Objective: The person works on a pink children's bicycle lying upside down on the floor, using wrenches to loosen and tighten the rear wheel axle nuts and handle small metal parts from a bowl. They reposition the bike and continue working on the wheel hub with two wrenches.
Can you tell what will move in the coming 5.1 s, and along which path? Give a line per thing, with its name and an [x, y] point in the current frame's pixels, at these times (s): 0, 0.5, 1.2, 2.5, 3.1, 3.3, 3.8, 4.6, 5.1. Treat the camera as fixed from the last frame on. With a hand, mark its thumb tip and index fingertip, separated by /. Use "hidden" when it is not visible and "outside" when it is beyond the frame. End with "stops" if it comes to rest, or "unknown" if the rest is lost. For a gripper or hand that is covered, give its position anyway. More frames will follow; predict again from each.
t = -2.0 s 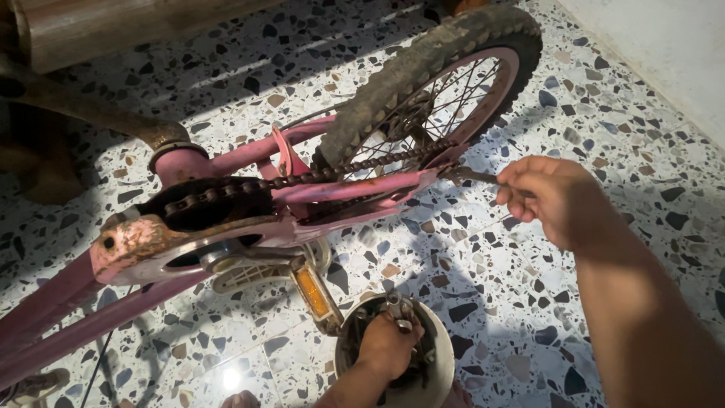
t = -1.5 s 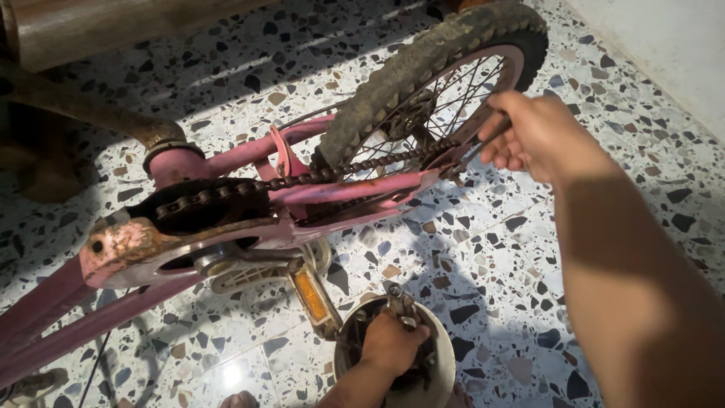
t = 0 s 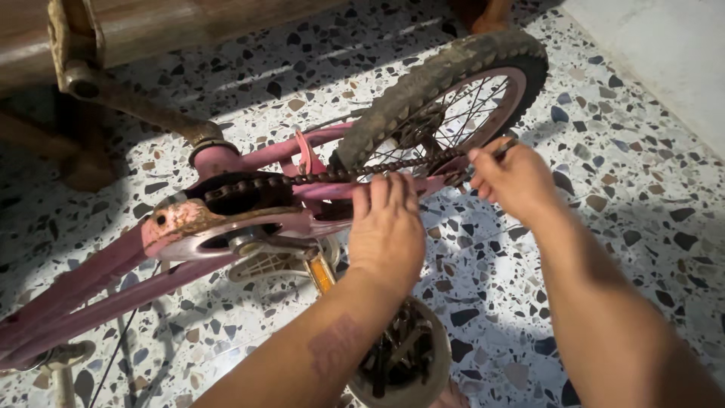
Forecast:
pink children's bicycle: [244, 215] [245, 226] [231, 226] [238, 216] stops
short dark wrench: [487, 159] [480, 160] [487, 148] [432, 285] [414, 318] hidden hidden hidden hidden
left hand: [410, 218]/[402, 187] [408, 211]/[398, 209] [392, 212]/[396, 183] [393, 343]/[402, 330] [400, 330]/[388, 293] [414, 349]/[416, 310] [416, 357]/[404, 326] [427, 386]/[421, 345] [437, 377]/[420, 349]
right hand: [474, 154]/[479, 166] [473, 151]/[475, 162] [475, 142]/[476, 151] [432, 295]/[429, 293] [435, 322]/[415, 291] [428, 316]/[415, 288] [421, 334]/[414, 330] [403, 307]/[383, 300] [409, 318]/[411, 317]

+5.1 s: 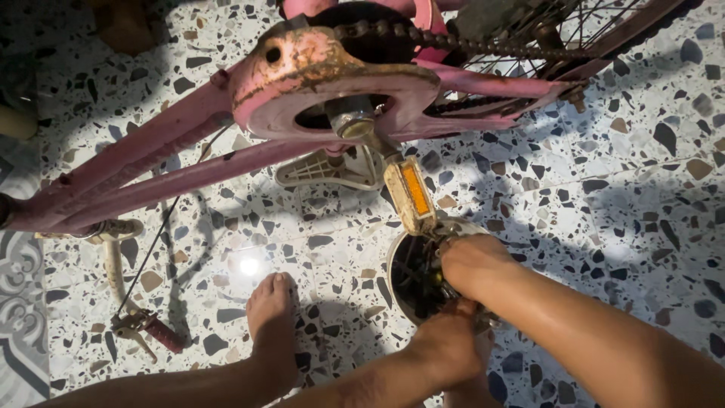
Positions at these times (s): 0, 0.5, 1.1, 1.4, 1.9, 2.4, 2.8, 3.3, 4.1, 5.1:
pink children's bicycle: [342, 82] [342, 82] [342, 82] [342, 82] [349, 107] [341, 108] [337, 108] [337, 109] [335, 109] [329, 110]
long offset ring wrench: hidden [484, 253] [589, 212] [639, 173] [672, 170] [696, 138] [693, 132] [692, 122] [696, 109] [681, 129]
left hand: [486, 339]/[468, 305] [487, 354]/[473, 305] [490, 292]/[475, 244] [532, 258]/[529, 182] [540, 130]/[530, 97] [508, 137]/[523, 105] [513, 135]/[541, 88] [532, 38]/outside [520, 36]/[514, 14] [518, 40]/[513, 20]
right hand: [461, 271]/[462, 271] [509, 256]/[509, 257] [664, 222]/[644, 230] [708, 200]/[682, 203] [721, 196]/[682, 200] outside/[724, 130] outside outside outside/[683, 94] [624, 128]/[601, 127]

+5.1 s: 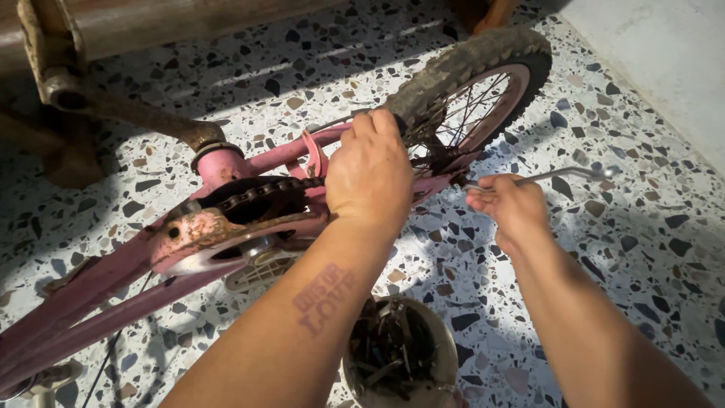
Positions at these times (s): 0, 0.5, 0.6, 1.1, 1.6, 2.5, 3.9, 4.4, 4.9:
long offset ring wrench: [535, 178] [510, 156] [519, 161] [534, 164] [544, 181] [536, 248] [516, 175] [530, 255] [446, 321]
left hand: [387, 142]/[379, 129] [386, 142]/[377, 132] [387, 142]/[378, 132] [388, 143]/[379, 133] [389, 146]/[379, 132] [383, 146]/[375, 133] [390, 142]/[382, 135] [389, 155]/[379, 87] [361, 343]/[365, 329]
right hand: [498, 182]/[483, 183] [478, 174]/[469, 178] [480, 177]/[470, 178] [488, 179]/[473, 181] [527, 186]/[513, 193] [513, 254]/[504, 237] [520, 168]/[512, 170] [537, 259]/[532, 257] [471, 316]/[455, 316]

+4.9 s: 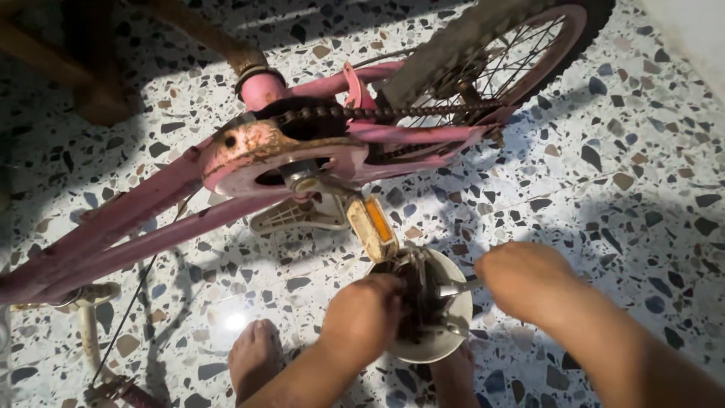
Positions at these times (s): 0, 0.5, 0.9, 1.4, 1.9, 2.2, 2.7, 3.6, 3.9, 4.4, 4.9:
long offset ring wrench: [481, 282] [444, 313] [444, 313] hidden hidden hidden hidden hidden hidden hidden hidden
shiny combination wrench: hidden hidden hidden hidden hidden hidden hidden [518, 200] [572, 178] [569, 127] [572, 112]
left hand: [396, 296]/[400, 284] [375, 303]/[381, 281] [372, 296]/[381, 278] [415, 308]/[431, 278] [408, 329]/[404, 314] [401, 328]/[399, 321] [405, 298]/[405, 280] [474, 252]/[479, 248] [515, 245]/[482, 208] [477, 178]/[464, 162] [458, 175]/[451, 151]
right hand: [508, 279]/[489, 279] [460, 257]/[443, 246] [457, 266]/[432, 246] [463, 330]/[453, 319] [426, 305]/[402, 290] [418, 294]/[403, 286] [450, 290]/[427, 272] [565, 187]/[549, 178] [620, 152]/[586, 165] [604, 109]/[591, 112] [583, 100]/[573, 107]

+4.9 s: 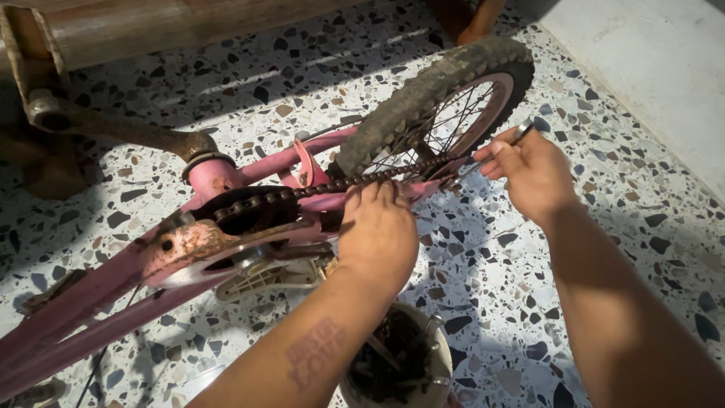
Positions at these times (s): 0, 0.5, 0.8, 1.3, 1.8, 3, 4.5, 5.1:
shiny combination wrench: [494, 154] [443, 269] [391, 316] [405, 301] hidden outside outside outside
left hand: [398, 221]/[391, 197] [396, 308]/[400, 260] [312, 353]/[317, 317] [264, 372]/[256, 334] outside/[161, 358] outside outside [98, 404]/[105, 390]
right hand: [501, 144]/[494, 149] [450, 257]/[440, 243] [393, 316]/[379, 302] [403, 313]/[404, 303] [364, 348]/[363, 340] outside unknown

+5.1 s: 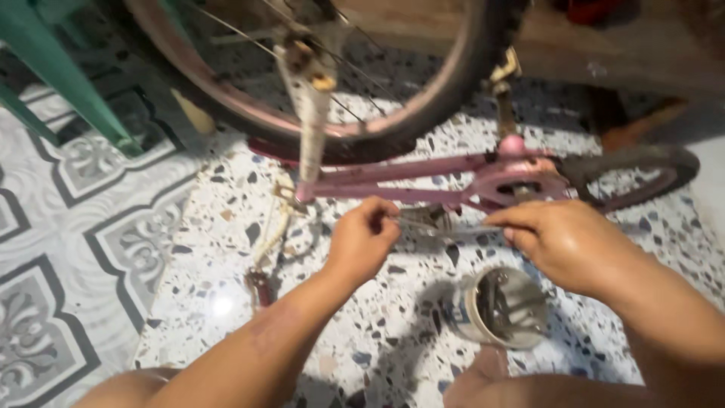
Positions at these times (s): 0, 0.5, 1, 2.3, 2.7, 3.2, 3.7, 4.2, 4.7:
shiny combination wrench: [453, 231] [531, 293] hidden hidden hidden hidden hidden hidden hidden
dull steel open-end wrench: hidden hidden hidden hidden hidden [319, 257] [306, 185] [365, 95] [354, 96]
small white bucket of tools: [502, 308] [510, 315] [487, 303] [298, 314] stops
left hand: [391, 221]/[392, 217] [482, 304]/[468, 302] [449, 298]/[434, 288] [291, 254]/[285, 235] [295, 243]/[291, 213] [312, 262]/[319, 240] [245, 172]/[265, 168] [184, 119]/[152, 98] [193, 129]/[181, 94]
right hand: [499, 234]/[486, 215] [554, 293]/[534, 289] [532, 289]/[509, 283] [307, 305]/[308, 295] [319, 318]/[321, 310] [319, 283]/[310, 268] [337, 208]/[333, 195] [408, 99]/[421, 91] [382, 94]/[398, 84]

